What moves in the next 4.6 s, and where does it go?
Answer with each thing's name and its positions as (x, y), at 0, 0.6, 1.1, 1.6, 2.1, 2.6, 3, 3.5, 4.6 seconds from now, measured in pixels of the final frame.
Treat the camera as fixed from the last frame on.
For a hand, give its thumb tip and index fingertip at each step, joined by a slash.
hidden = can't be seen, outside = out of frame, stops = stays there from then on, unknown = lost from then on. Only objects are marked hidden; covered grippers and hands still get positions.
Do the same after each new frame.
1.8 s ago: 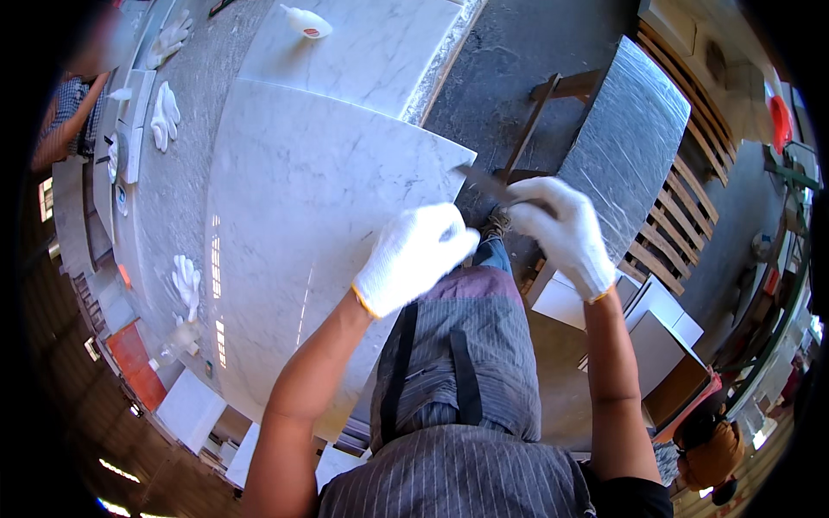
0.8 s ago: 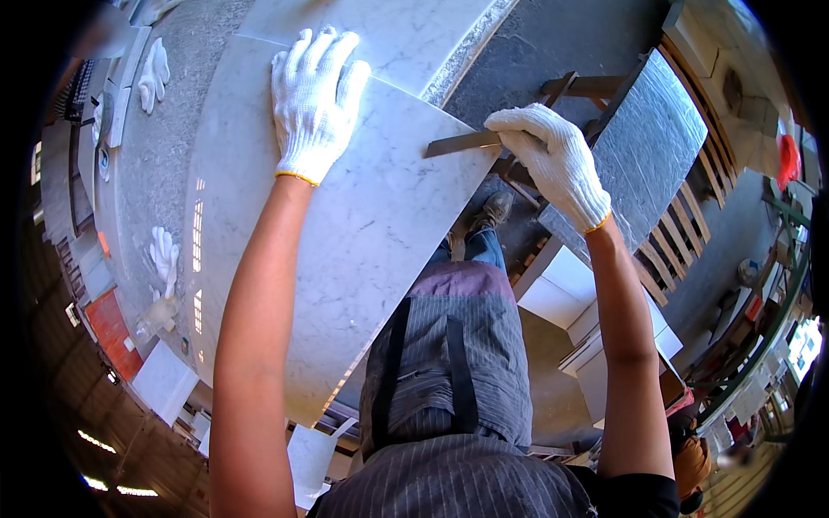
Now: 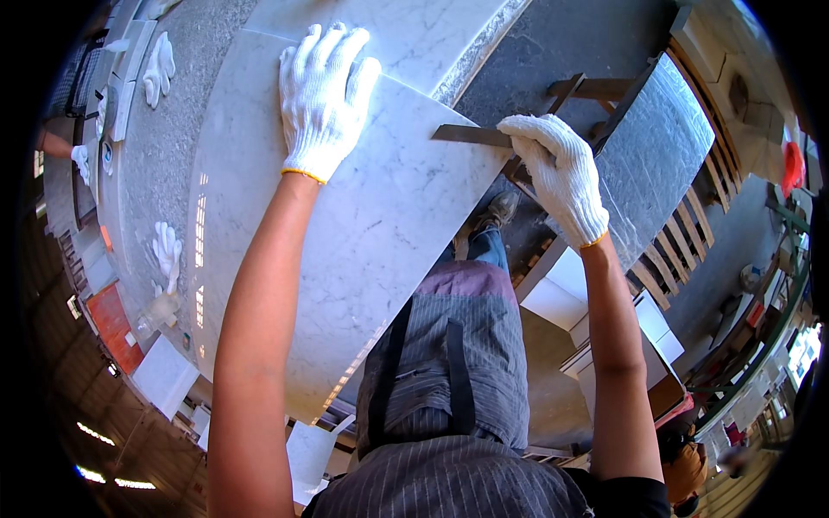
flat metal scraper blade: (474, 136) (473, 140) (475, 140) (477, 139) (482, 134) (481, 139) (481, 168) (470, 148) (469, 152)
right hand: (523, 142)/(508, 130) (524, 139)/(507, 130) (522, 142)/(508, 132) (524, 145)/(511, 132) (528, 149)/(516, 135) (527, 153)/(516, 139) (526, 176)/(516, 159) (516, 143)/(498, 133) (520, 144)/(499, 134)

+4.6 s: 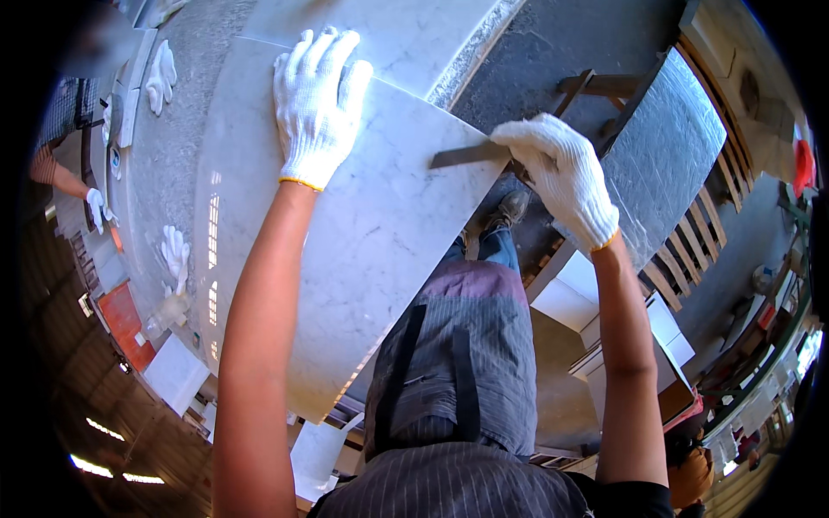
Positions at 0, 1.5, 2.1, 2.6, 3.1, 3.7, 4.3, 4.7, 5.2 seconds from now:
flat metal scraper blade: (471, 154) (501, 268) (528, 225) (557, 176) (582, 183) (593, 135) hidden outside outside
left hand: (361, 67)/(356, 37) (422, 272)/(422, 267) (430, 270)/(429, 258) (410, 186)/(416, 171) (391, 125)/(400, 108) (316, 37)/(285, 19) (311, 38)/(287, 27) (296, 43)/(275, 32) (296, 42)/(274, 30)
right hand: (524, 145)/(501, 135) (495, 295)/(495, 284) (480, 285)/(481, 265) (575, 179)/(556, 173) (601, 190)/(584, 183) (588, 160)/(576, 144) unknown

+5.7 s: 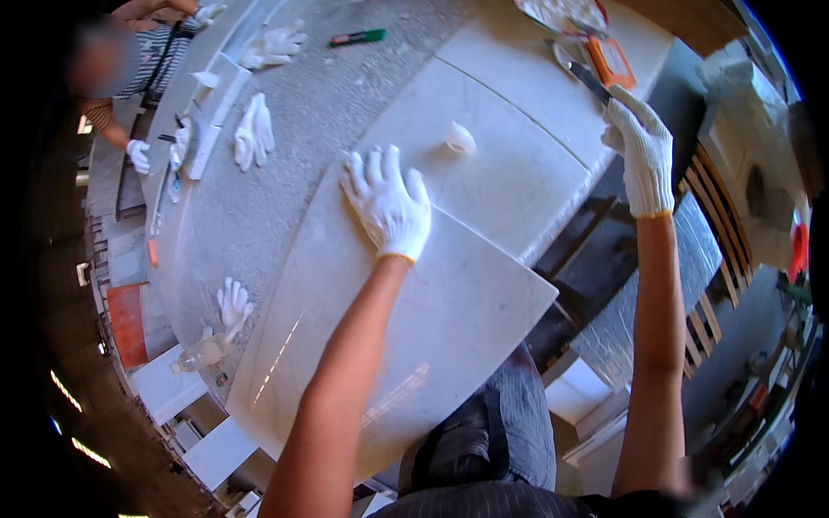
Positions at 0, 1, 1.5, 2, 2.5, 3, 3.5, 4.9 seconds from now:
flat metal scraper blade: (592, 84) (570, 304) (570, 304) (570, 300) (567, 289) (547, 294) (555, 289) (572, 129)
left hand: (409, 172)/(389, 152) (402, 160)/(381, 139) (403, 160)/(379, 139) (402, 161)/(379, 139) (402, 161)/(378, 140) (401, 161)/(378, 139) (401, 162)/(379, 140) (405, 168)/(384, 148)
right hand: (617, 107)/(612, 95) (577, 327)/(583, 312) (578, 326)/(584, 312) (576, 323)/(582, 309) (573, 313)/(578, 300) (559, 317)/(561, 304) (567, 312)/(572, 298) (588, 148)/(591, 137)

